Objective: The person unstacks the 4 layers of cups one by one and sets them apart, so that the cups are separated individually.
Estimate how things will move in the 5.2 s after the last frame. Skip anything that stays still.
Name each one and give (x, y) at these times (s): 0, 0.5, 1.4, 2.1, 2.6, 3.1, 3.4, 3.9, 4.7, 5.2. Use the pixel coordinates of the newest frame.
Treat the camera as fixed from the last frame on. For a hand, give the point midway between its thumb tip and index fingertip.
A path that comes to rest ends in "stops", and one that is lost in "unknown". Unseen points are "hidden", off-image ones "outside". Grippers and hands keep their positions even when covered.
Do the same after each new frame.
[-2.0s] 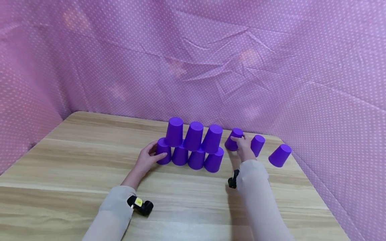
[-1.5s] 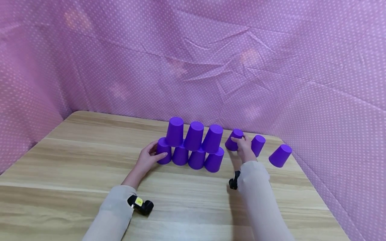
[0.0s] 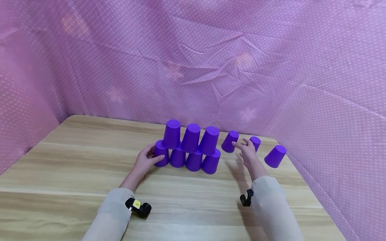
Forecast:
purple plastic cup: (209, 141) (209, 141) (209, 141) (209, 141) (209, 141) (212, 143) (218, 146) (231, 150) (258, 157) (270, 162)
right hand: (236, 141) (233, 139) (214, 138) (209, 136) (207, 136) (212, 139) (219, 141) (232, 146) (258, 153) (269, 155)

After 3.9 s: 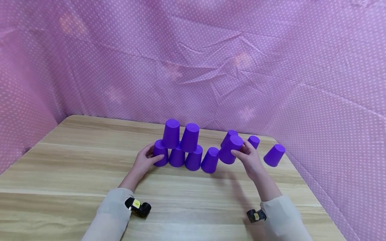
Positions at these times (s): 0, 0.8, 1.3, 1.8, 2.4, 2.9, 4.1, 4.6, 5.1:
purple plastic cup: (230, 149) (257, 156) (269, 161) (280, 162) (290, 163) (295, 169) stops
right hand: (231, 146) (257, 152) (269, 154) (279, 156) (289, 158) (293, 162) (300, 166) (303, 168) unknown

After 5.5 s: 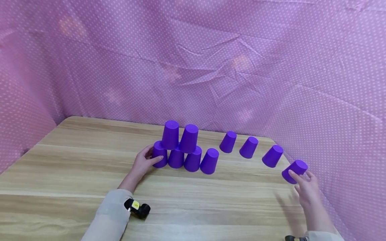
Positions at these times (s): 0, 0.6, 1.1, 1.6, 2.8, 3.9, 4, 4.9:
purple plastic cup: (189, 139) (189, 139) (189, 139) (189, 139) (189, 139) (189, 138) (189, 138) (215, 137)
right hand: (296, 170) (277, 164) (250, 158) (237, 149) (195, 137) (187, 135) (187, 136) (214, 135)

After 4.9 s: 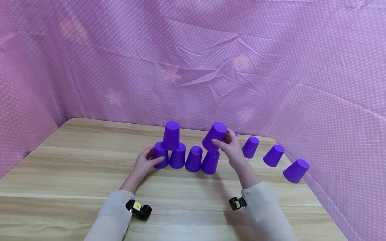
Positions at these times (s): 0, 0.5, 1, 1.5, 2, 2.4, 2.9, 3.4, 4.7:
purple plastic cup: (215, 137) (233, 140) (251, 149) (265, 158) (268, 164) (271, 166) (274, 168) stops
right hand: (214, 134) (232, 138) (249, 147) (263, 155) (267, 160) (270, 163) (272, 165) (275, 166) (280, 139)

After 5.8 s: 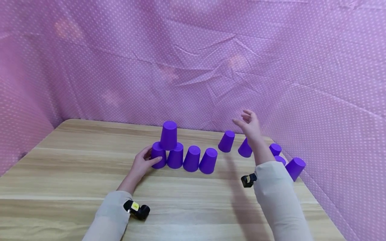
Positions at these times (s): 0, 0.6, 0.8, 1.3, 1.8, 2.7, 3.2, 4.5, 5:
purple plastic cup: (169, 135) (169, 135) (169, 135) (169, 135) (169, 135) (168, 135) (170, 133) (224, 129) (238, 136)
right hand: (236, 115) (209, 114) (202, 115) (186, 121) (173, 128) (166, 129) (168, 127) (223, 126) (237, 133)

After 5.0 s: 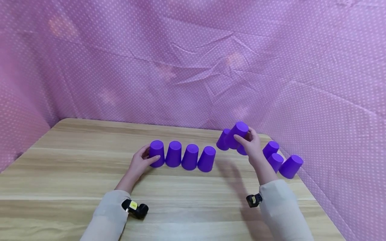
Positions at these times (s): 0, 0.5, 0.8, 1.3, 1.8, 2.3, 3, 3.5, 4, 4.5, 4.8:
purple plastic cup: (236, 135) (243, 143) (245, 147) (247, 154) (248, 157) stops
right hand: (236, 132) (243, 140) (246, 144) (249, 150) (250, 153) (250, 154) (252, 147) (252, 136) (237, 133) (213, 144) (206, 150)

